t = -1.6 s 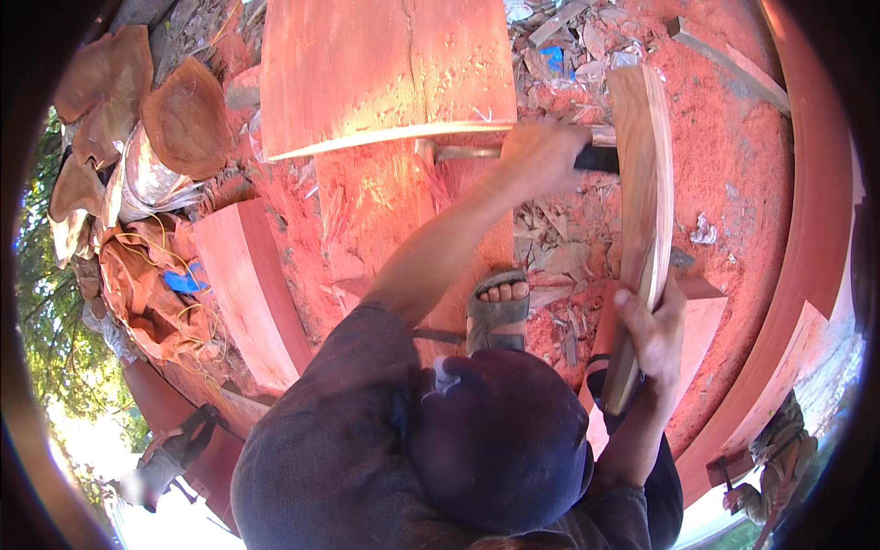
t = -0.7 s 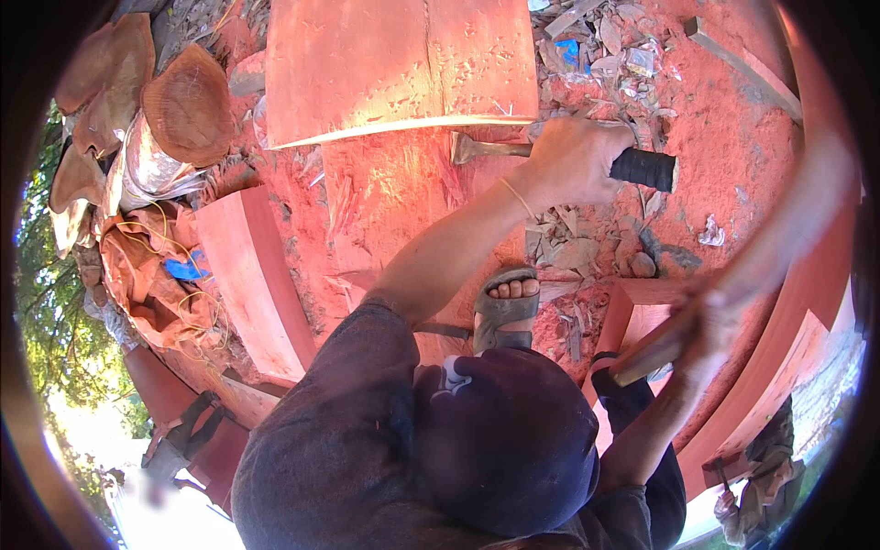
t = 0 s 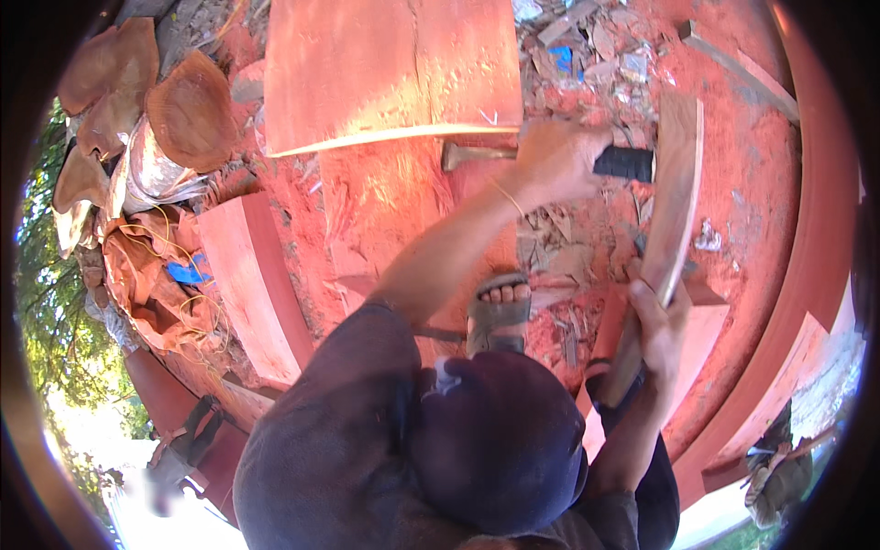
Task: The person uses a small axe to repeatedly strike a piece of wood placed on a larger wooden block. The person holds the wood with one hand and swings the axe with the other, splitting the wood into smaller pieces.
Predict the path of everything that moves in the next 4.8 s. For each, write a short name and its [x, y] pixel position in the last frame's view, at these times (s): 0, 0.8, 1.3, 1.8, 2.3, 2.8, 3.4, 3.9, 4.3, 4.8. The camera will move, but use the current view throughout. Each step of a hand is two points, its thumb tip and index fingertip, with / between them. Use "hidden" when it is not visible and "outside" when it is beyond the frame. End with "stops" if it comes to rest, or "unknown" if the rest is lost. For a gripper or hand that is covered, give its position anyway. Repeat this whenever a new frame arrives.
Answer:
metal chisel with black-wrapped handle: [533, 157] [530, 148] [528, 161] [544, 188] [539, 182] [535, 188] [528, 185] [442, 236] [530, 203] [537, 181]
long wooden mallet stick: [667, 247] [658, 239] [667, 252] [699, 279] [668, 255] [664, 266] [747, 310] [656, 255] [748, 283] [752, 285]
left hand: [597, 172]/[599, 150] [592, 163]/[592, 140] [580, 181]/[584, 159] [604, 204]/[613, 183] [595, 201]/[600, 180] [589, 202]/[596, 184] [580, 201]/[587, 181] [498, 264]/[495, 243] [587, 244]/[594, 222] [593, 207]/[597, 187]
right hand: [637, 282]/[646, 270] [652, 270]/[651, 269] [648, 280]/[637, 280] [690, 292]/[670, 302] [649, 302]/[648, 294] [647, 300]/[643, 298] [739, 322]/[719, 306] [630, 294]/[628, 293] [734, 296]/[717, 284] [747, 297]/[730, 276]

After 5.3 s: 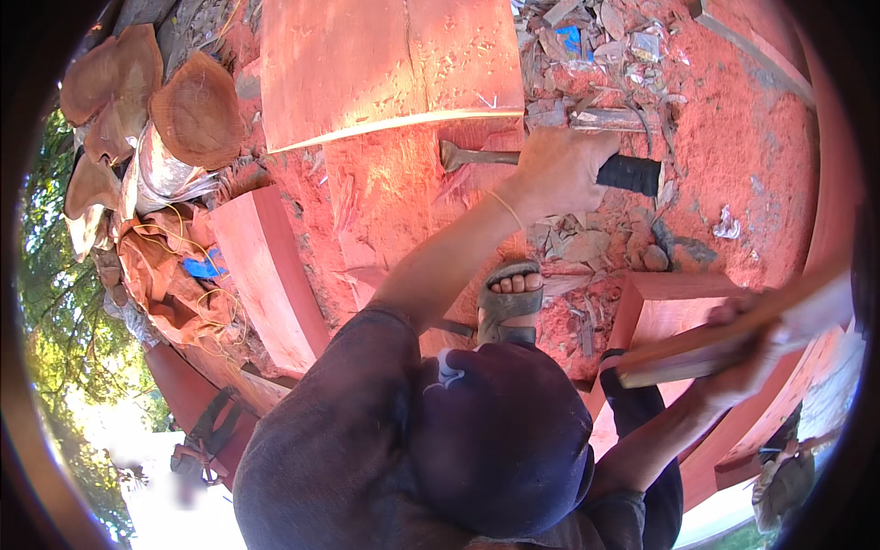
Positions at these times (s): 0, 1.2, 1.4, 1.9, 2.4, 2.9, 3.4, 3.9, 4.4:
metal chisel with black-wrapped handle: [536, 162] [456, 224] [457, 247] [308, 284] [357, 210] [416, 171] [413, 158] [313, 164] [441, 197]
long wooden mallet stick: [753, 330] [769, 254] [750, 248] [685, 167] [630, 152] [809, 305] [823, 234] [665, 128] [646, 169]
left hand: [598, 178]/[598, 159] [554, 236]/[521, 164] [495, 227]/[451, 183] [340, 264]/[308, 260] [400, 175]/[380, 186] [465, 154]/[441, 144] [448, 129]/[426, 143] [309, 106]/[304, 132] [504, 185]/[470, 152]
right hand: [784, 323]/[765, 278] [748, 272]/[731, 256] [729, 269]/[714, 251] [646, 227]/[651, 205] [594, 202]/[617, 174] [843, 267]/[804, 76] [705, 309]/[776, 148] [623, 229]/[672, 187] [610, 242]/[632, 214]

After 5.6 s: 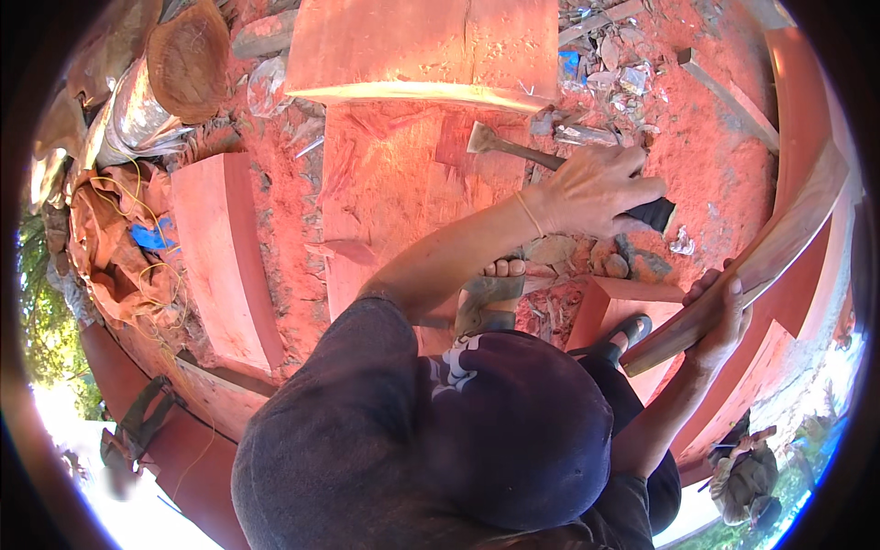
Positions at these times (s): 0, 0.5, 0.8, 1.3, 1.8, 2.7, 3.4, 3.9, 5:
long wooden mallet stick: [756, 268] [751, 289] [734, 277] [744, 295] [694, 282] [657, 252] [693, 269] [693, 265] [659, 257]
left hand: [644, 239]/[651, 184] [650, 207]/[641, 181] [639, 203]/[629, 180] [646, 213]/[652, 184] [634, 201]/[636, 195] [629, 190]/[631, 179] [632, 185]/[637, 178] [633, 179]/[638, 164] [616, 171]/[622, 161]
right hand: [739, 278]/[730, 259] [739, 294]/[728, 279] [715, 288]/[706, 271] [739, 296]/[730, 278] [689, 278]/[672, 275] [660, 258]/[653, 256] [703, 268]/[687, 253] [702, 262]/[682, 255] [654, 259]/[643, 259]

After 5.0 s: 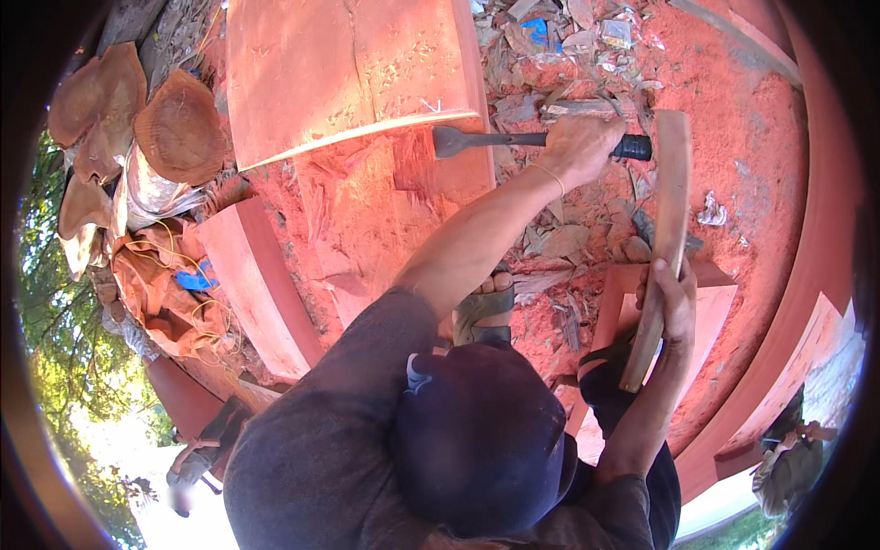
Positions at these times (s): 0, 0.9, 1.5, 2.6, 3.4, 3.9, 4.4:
metal chisel with black-wrapped handle: [539, 140] [545, 161] [539, 164] [532, 188] [521, 178] [538, 179] [536, 150]
long wooden mallet stick: [668, 247] [656, 252] [654, 265] [683, 283] [618, 275] [708, 307] [671, 268]
left hand: [606, 150]/[610, 137] [613, 176]/[616, 161] [602, 173]/[607, 165] [592, 216]/[602, 202] [577, 203]/[584, 190] [595, 211]/[606, 201] [595, 169]/[601, 155]
right hand: [660, 252]/[652, 249] [647, 264]/[647, 257] [641, 269]/[637, 273] [681, 275]/[663, 280] [615, 277]/[611, 282] [716, 297]/[698, 288] [665, 261]/[646, 259]

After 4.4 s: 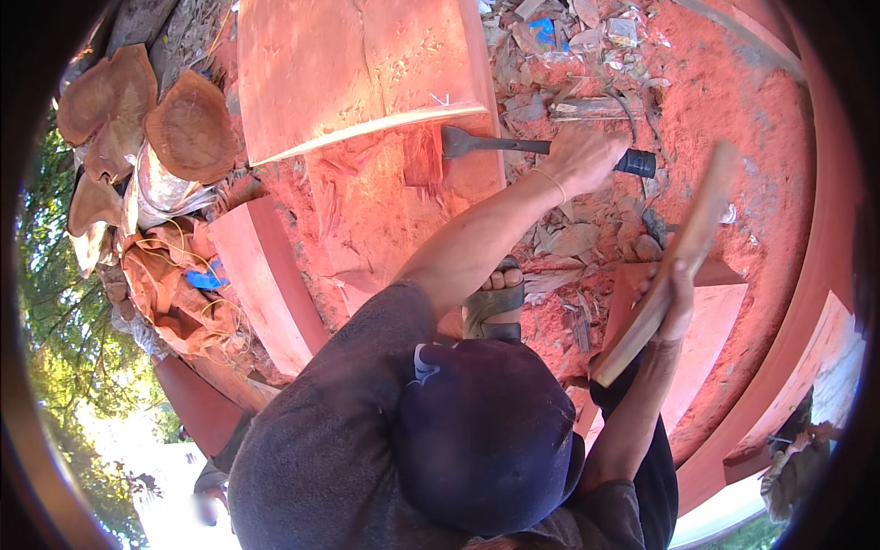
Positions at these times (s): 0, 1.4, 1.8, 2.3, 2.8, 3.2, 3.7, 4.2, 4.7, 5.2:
metal chisel with black-wrapped handle: [545, 147] [472, 158] [543, 161] [539, 142] [530, 148] [529, 139] [546, 173] [542, 155] [531, 146] [540, 176]
long wooden mallet stick: [681, 264] [642, 236] [701, 257] [656, 250] [674, 258] [677, 254] [684, 268] [700, 267] [670, 256] [715, 278]
left hand: [604, 166]/[610, 151] [535, 164]/[540, 148] [614, 188]/[621, 173] [604, 159]/[608, 140] [591, 165]/[595, 147] [592, 158]/[594, 137] [615, 191]/[623, 175] [608, 170]/[611, 152] [593, 161]/[598, 137] [608, 194]/[616, 177]
right hand: [675, 257]/[656, 256] [635, 250]/[628, 245] [711, 248]/[691, 243] [654, 248]/[644, 244] [675, 244]/[659, 241] [682, 238]/[659, 239] [686, 261]/[667, 264] [706, 257]/[687, 249] [660, 240]/[652, 245] [720, 271]/[704, 262]

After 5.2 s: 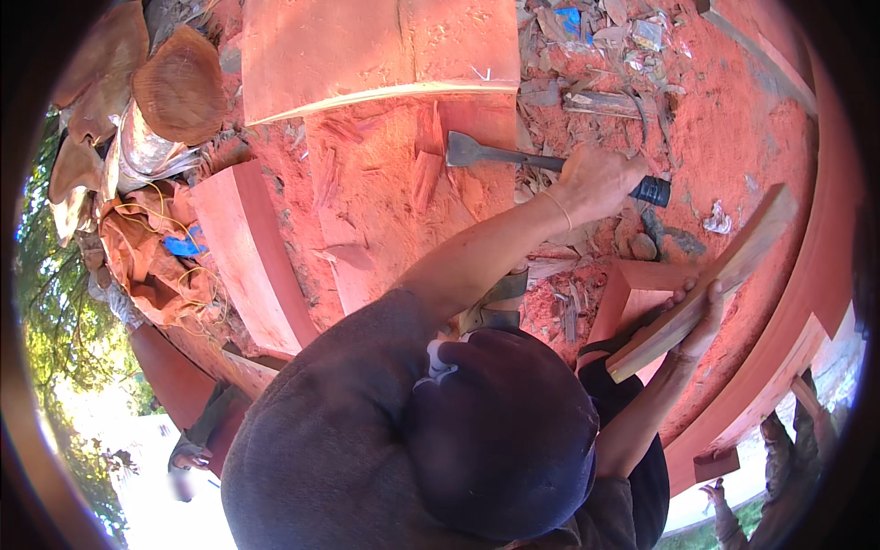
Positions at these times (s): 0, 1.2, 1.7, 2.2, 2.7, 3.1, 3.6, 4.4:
metal chisel with black-wrapped handle: [555, 165] [548, 161] [546, 159] [276, 213] [372, 126] [402, 153] [565, 246] [327, 259]
long wooden mallet stick: [712, 286] [689, 285] [691, 276] [665, 240] [702, 175] [754, 220] [770, 216] [716, 209]
left hand: [621, 192]/[632, 176] [612, 182]/[616, 162] [612, 190]/[616, 171] [331, 179]/[324, 157] [434, 127]/[418, 102] [491, 154]/[472, 145] [631, 302]/[623, 272] [377, 235]/[361, 210]
right hand: [719, 281]/[702, 270] [695, 283]/[677, 281] [693, 275]/[671, 276] [662, 236]/[641, 240] [694, 167]/[685, 169] [757, 204]/[736, 197] [771, 221]/[744, 199] [716, 182]/[704, 179]

